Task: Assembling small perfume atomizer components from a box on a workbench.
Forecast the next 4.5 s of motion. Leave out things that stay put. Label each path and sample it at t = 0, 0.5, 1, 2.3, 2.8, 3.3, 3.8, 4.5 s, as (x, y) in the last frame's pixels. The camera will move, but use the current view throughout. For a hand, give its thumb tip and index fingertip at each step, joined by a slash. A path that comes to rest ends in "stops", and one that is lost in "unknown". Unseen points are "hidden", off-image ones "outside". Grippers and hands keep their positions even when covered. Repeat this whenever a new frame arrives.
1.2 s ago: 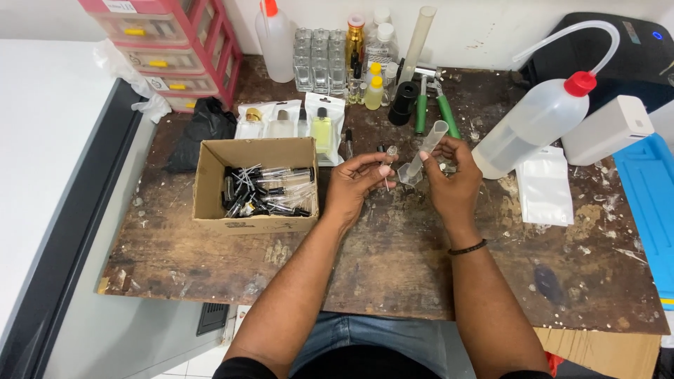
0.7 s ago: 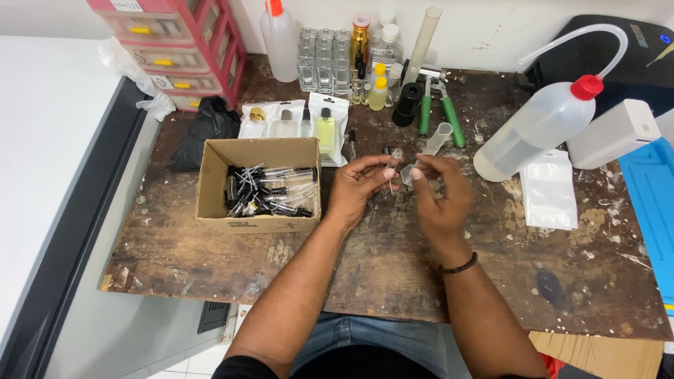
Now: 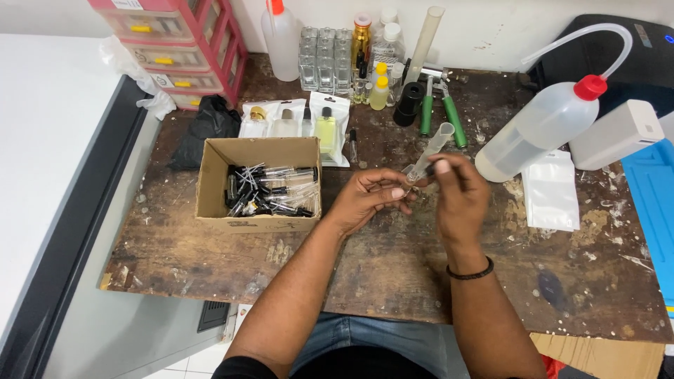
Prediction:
small clear glass vial: (404, 186) (409, 188) (403, 182) (401, 178) (398, 179) (359, 146) (358, 155) (350, 153)
black spray cap with dip tube: (432, 168) (459, 161) (416, 167) (414, 162) (408, 165) (366, 121) (355, 136) (345, 136)
left hand: (403, 193)/(409, 182) (404, 193)/(409, 182) (399, 192)/(403, 180) (403, 184)/(403, 170) (401, 188)/(391, 173) (401, 204)/(394, 213) (401, 226)/(389, 231) (399, 222)/(386, 231)
right hand: (442, 162)/(431, 154) (474, 159)/(458, 150) (422, 165)/(418, 152) (408, 164)/(425, 155) (402, 165)/(416, 157) (360, 125)/(369, 112) (352, 135)/(358, 128) (347, 121)/(348, 114)

